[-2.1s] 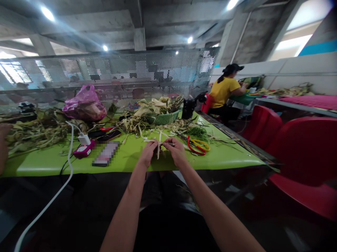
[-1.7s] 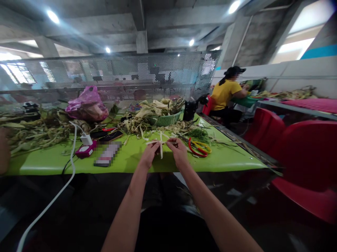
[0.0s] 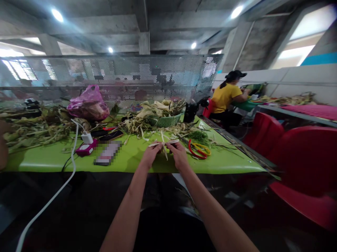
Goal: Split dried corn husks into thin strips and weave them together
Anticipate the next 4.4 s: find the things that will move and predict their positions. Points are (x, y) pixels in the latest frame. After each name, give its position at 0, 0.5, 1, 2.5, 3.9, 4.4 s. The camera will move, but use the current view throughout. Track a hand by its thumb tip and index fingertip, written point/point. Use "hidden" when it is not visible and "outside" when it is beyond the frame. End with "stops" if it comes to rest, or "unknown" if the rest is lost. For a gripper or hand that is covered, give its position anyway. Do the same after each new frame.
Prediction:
left hand: (163, 144)/(163, 145) (162, 145)/(161, 143) (162, 145)/(161, 144) (159, 142)/(157, 145) (167, 149)/(167, 150) (171, 153)/(172, 151)
right hand: (168, 143)/(167, 144) (163, 147)/(163, 147) (162, 148)/(163, 147) (160, 149)/(161, 144) (168, 143)/(168, 144) (167, 146)/(167, 146)

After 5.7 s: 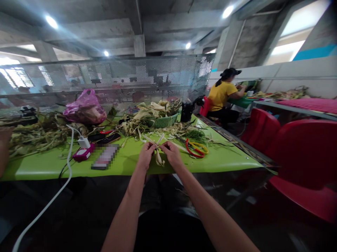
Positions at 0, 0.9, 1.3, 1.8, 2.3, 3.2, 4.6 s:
left hand: (157, 144)/(156, 147) (165, 151)/(165, 150) (159, 145)/(159, 146) (160, 146)/(160, 148) (165, 150)/(165, 149) (158, 144)/(158, 146) (164, 150)/(165, 147)

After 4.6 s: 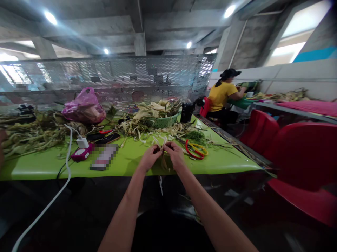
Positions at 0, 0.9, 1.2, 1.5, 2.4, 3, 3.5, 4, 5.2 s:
left hand: (164, 151)/(165, 148) (163, 149)/(164, 148) (164, 150)/(164, 148) (165, 154)/(166, 152) (159, 146)/(159, 146) (159, 147)/(160, 149) (163, 153)/(162, 149) (164, 157)/(163, 155) (158, 146)/(158, 149)

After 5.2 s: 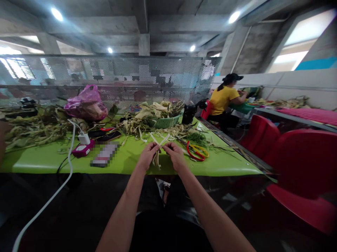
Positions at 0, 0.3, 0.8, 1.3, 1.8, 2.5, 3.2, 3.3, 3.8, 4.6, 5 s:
woven corn husk strips: (159, 148) (161, 149) (163, 151) (160, 149) (162, 149) (158, 147) (154, 145) (154, 145) (152, 146) (160, 147) (162, 148)
left hand: (160, 145)/(160, 148) (164, 148)/(163, 150) (166, 150)/(164, 151) (160, 145)/(159, 147) (164, 149)/(164, 148) (159, 145)/(157, 146) (154, 143)/(153, 144) (154, 143)/(152, 144) (153, 143)/(150, 146) (159, 146)/(158, 147) (163, 150)/(162, 150)
right hand: (163, 147)/(165, 148) (166, 145)/(166, 145) (167, 145)/(167, 145) (163, 147)/(164, 149) (166, 146)/(167, 147) (164, 146)/(165, 147) (160, 148)/(160, 151) (158, 150)/(158, 152) (156, 155)/(156, 157) (164, 146)/(163, 147) (165, 145)/(166, 147)

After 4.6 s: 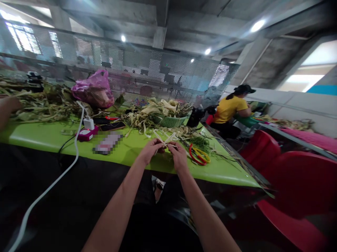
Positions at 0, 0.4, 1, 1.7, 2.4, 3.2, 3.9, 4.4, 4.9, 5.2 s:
right hand: (169, 144)/(168, 145) (171, 144)/(171, 145) (170, 144)/(170, 144) (162, 148)/(159, 146) (167, 144)/(169, 141) (168, 145)/(169, 144) (168, 145)/(170, 142) (170, 144)/(171, 145) (167, 146)/(167, 143) (166, 146)/(166, 144)

